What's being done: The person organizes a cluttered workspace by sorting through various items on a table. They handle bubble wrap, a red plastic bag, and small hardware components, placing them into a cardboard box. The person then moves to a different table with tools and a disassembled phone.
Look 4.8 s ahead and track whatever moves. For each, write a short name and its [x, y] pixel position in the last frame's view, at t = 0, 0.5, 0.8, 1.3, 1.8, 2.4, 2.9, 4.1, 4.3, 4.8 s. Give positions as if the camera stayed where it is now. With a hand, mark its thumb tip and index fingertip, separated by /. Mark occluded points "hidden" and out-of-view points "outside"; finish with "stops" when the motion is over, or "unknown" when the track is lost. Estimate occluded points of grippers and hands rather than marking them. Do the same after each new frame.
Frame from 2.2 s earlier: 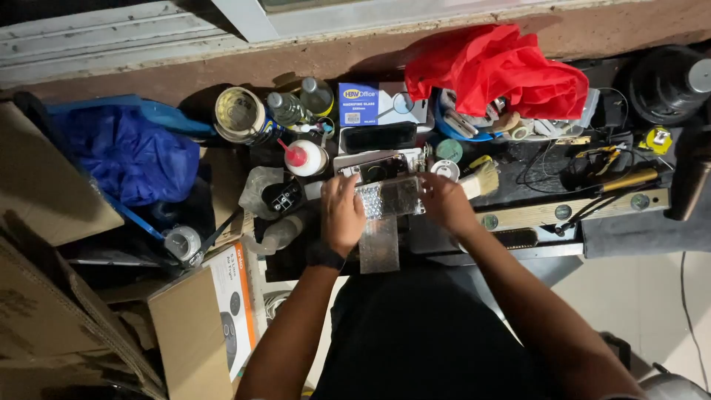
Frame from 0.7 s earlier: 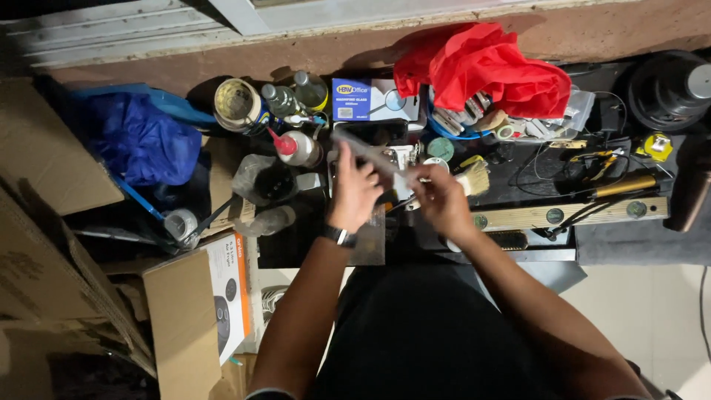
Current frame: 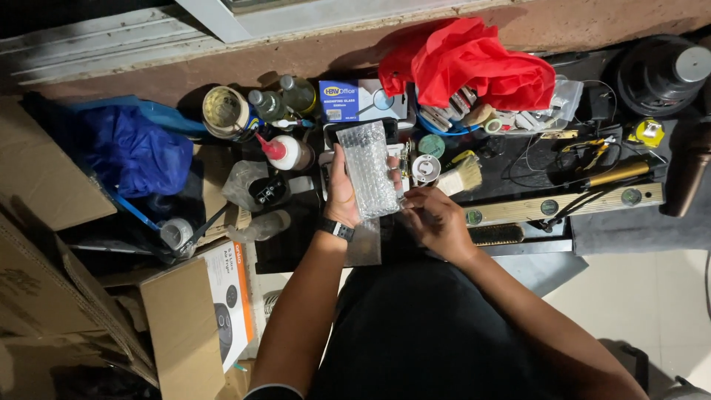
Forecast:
silvery bubble wrap pouch: [368, 170] [372, 172] [379, 175] [399, 188] [402, 173] [403, 126] [335, 95] [346, 97] stops
black phone screen panel: [333, 134] [333, 134] [333, 134] [333, 134] [333, 134] [333, 134] [333, 134] [363, 131] [357, 140] [374, 137]
left hand: [334, 144]/[386, 150] [350, 141]/[392, 148] [373, 145]/[380, 159] [399, 175]/[395, 173] [363, 178]/[374, 181] [353, 193]/[354, 176] [340, 201]/[333, 184] [329, 187]/[331, 188] [343, 189]/[332, 174] [341, 189]/[332, 162]
right hand: [402, 208]/[402, 203] [414, 197]/[413, 189] [418, 193]/[414, 187] [407, 194]/[418, 171] [420, 179]/[416, 164] [433, 142]/[425, 127] [369, 87]/[355, 76] [397, 134]/[391, 124] [390, 141]/[386, 132] [403, 139]/[399, 129]

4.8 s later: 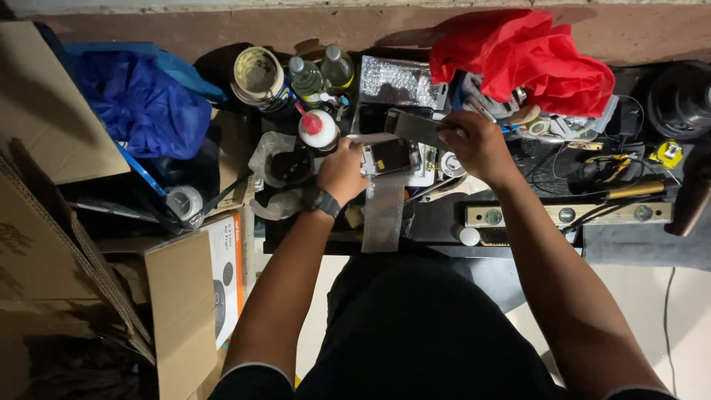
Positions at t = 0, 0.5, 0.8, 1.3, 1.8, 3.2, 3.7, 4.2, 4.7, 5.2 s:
black phone screen panel: [419, 128] [424, 121] [422, 123] [408, 157] [405, 169] hidden [386, 161] stops
white phone assembly with metal backplate: [387, 157] [386, 152] [393, 154] [371, 165] hidden [379, 126] [390, 114] stops
bluish bubble wrap pouch: hidden hidden hidden hidden hidden [382, 168] [391, 191] [393, 169] [399, 167] [393, 122]
left hand: [365, 177]/[358, 148] [380, 172]/[360, 147] [378, 174]/[366, 133] [381, 188]/[371, 146] [381, 194]/[372, 143] [362, 176]/[341, 149] [362, 195]/[358, 190] [361, 180]/[361, 181] [366, 175]/[365, 179] [349, 123]/[346, 126]
right hand: [443, 134]/[440, 123] [442, 126]/[446, 110] [446, 115]/[443, 107] [421, 142]/[424, 132] [412, 150]/[410, 139] [401, 126]/[396, 104] [438, 194]/[416, 180] [422, 190]/[421, 165] [430, 181]/[437, 153] [429, 104]/[424, 101]

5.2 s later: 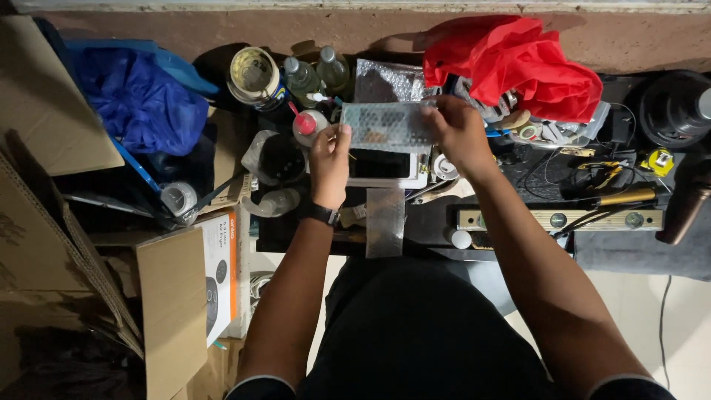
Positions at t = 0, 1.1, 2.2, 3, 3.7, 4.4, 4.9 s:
bluish bubble wrap pouch: [388, 124] [376, 132] stops
empty clear bubble wrap sleeve: [384, 223] [384, 223] [385, 203] hidden hidden hidden hidden
dark blue glossy film: hidden hidden hidden hidden [396, 176] [408, 151] [444, 148]
orange-handled tool: hidden hidden hidden [393, 195] hidden hidden [368, 175]
left hand: [345, 124]/[343, 127] [352, 174]/[348, 163] [376, 155]/[377, 140] [382, 224]/[387, 206] [373, 181]/[382, 171] [401, 147]/[394, 131] [362, 190]/[361, 174]
right hand: [423, 107]/[419, 104] [409, 127]/[405, 115] [405, 196]/[399, 187] [408, 192]/[406, 178] [442, 193]/[435, 184] [407, 157]/[409, 157] [456, 150]/[457, 149]

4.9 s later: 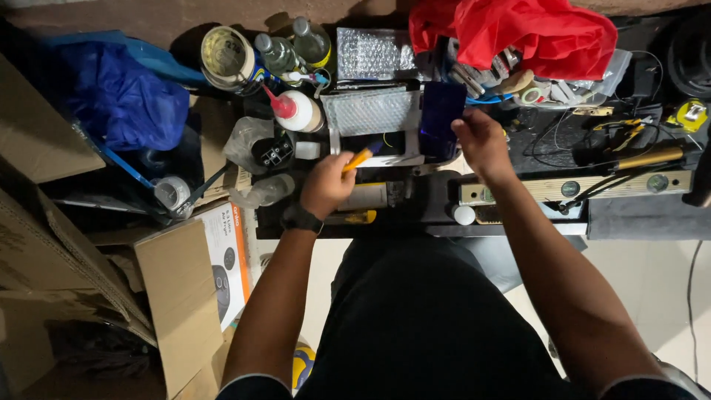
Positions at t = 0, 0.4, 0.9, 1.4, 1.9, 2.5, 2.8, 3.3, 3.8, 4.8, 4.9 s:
dark blue glossy film: [442, 120] [414, 130] [374, 124] [377, 140] hidden hidden hidden hidden hidden hidden hidden
orange-handled tool: [361, 157] [361, 181] [360, 181] [360, 206] [385, 186] [378, 173] stops
clear plastic bag of small parts: [609, 76] [609, 76] [609, 76] [609, 76] [609, 76] [609, 76] [609, 76] [609, 76] [596, 62] [584, 93] [583, 97]
left hand: [356, 172]/[355, 156] [359, 200]/[345, 177] [347, 194]/[350, 180] [353, 217]/[356, 205] [372, 196]/[379, 183] [457, 205]/[466, 196] [497, 210]/[503, 200] [509, 203]/[510, 194] [526, 198]/[526, 187] [557, 155]/[562, 143] [558, 155]/[563, 141]
right hand: [456, 122]/[457, 121] [430, 125]/[428, 117] [390, 125]/[390, 122] [374, 165]/[373, 159] [442, 159]/[441, 156] [525, 192]/[528, 186] [560, 182]/[564, 175] [587, 129]/[593, 120] [571, 82]/[604, 36] [585, 114]/[573, 119] [586, 119]/[573, 125]

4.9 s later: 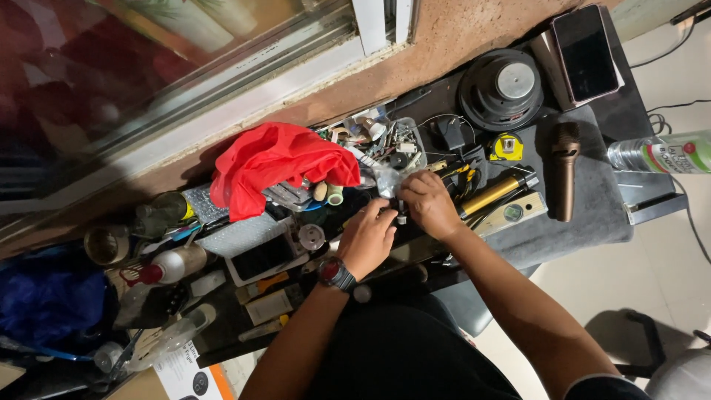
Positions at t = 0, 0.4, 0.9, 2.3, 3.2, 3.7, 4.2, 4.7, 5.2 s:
clear plastic bag of small parts: [388, 179] [387, 178] [378, 171] [403, 181] [420, 178] stops
small plastic packet with blue-white label: [370, 116] [370, 116] [370, 116] [370, 116] [370, 116] [370, 116] [370, 116] [361, 125] [403, 120]
yellow tape measure: [507, 148] [507, 148] [507, 148] [507, 148] [505, 162] stops
clear tub of small hardware: [391, 146] [391, 146] [391, 146] [391, 146] [391, 146] [386, 157] [398, 162] [421, 162] [421, 162]
left hand: [394, 229]/[396, 214] [390, 226]/[393, 206] [391, 221]/[394, 198] [387, 210]/[394, 171] [387, 203]/[385, 159] [393, 208]/[387, 173] [397, 214]/[394, 176] stops
right hand: [402, 192]/[400, 197] [404, 189]/[397, 189] [401, 187]/[388, 185] [407, 177]/[399, 173] [470, 189]/[483, 183] [392, 161]/[388, 143] [409, 156]/[405, 151] [383, 136]/[378, 119] [413, 127]/[409, 114]

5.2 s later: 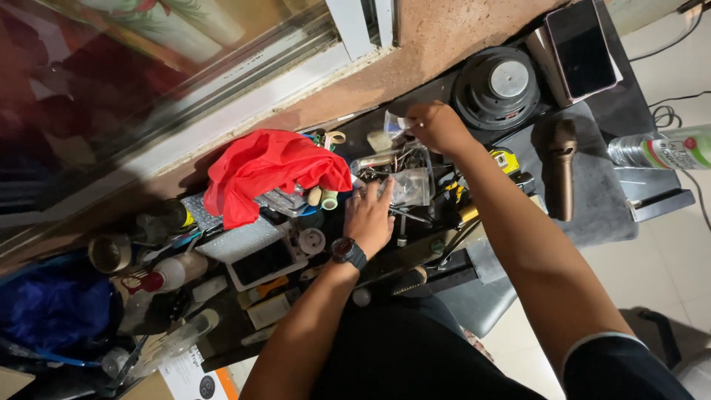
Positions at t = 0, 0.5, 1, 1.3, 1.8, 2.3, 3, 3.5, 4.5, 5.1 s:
red plastic bag: [271, 169] [271, 169] [271, 169] [271, 169] [271, 169] [271, 169] [270, 165] [234, 169] [222, 226] [186, 251]
clear plastic bag of small parts: [409, 187] [409, 187] [409, 187] [419, 187] [411, 196] [392, 171] [389, 191] [363, 196] [370, 192] [370, 192]
small plastic packet with blue-white label: [399, 123] [429, 113] [466, 134] [472, 136] [481, 143] [458, 152] [405, 149] [398, 146] stops
left hand: [392, 219]/[390, 180] [392, 217]/[390, 180] [396, 217]/[384, 189] [409, 203]/[404, 175] [397, 199]/[398, 185] [373, 168]/[371, 165] [373, 203]/[380, 184] [231, 192]/[205, 171] [177, 241]/[160, 233] [140, 261]/[121, 260]
right hand: [410, 129]/[405, 116] [437, 127]/[438, 114] [472, 154]/[483, 142] [480, 154]/[486, 144] [487, 160]/[492, 154] [468, 168]/[471, 157] [409, 198]/[407, 173] [373, 195]/[370, 184] [363, 174]/[357, 166] [335, 174]/[331, 167]

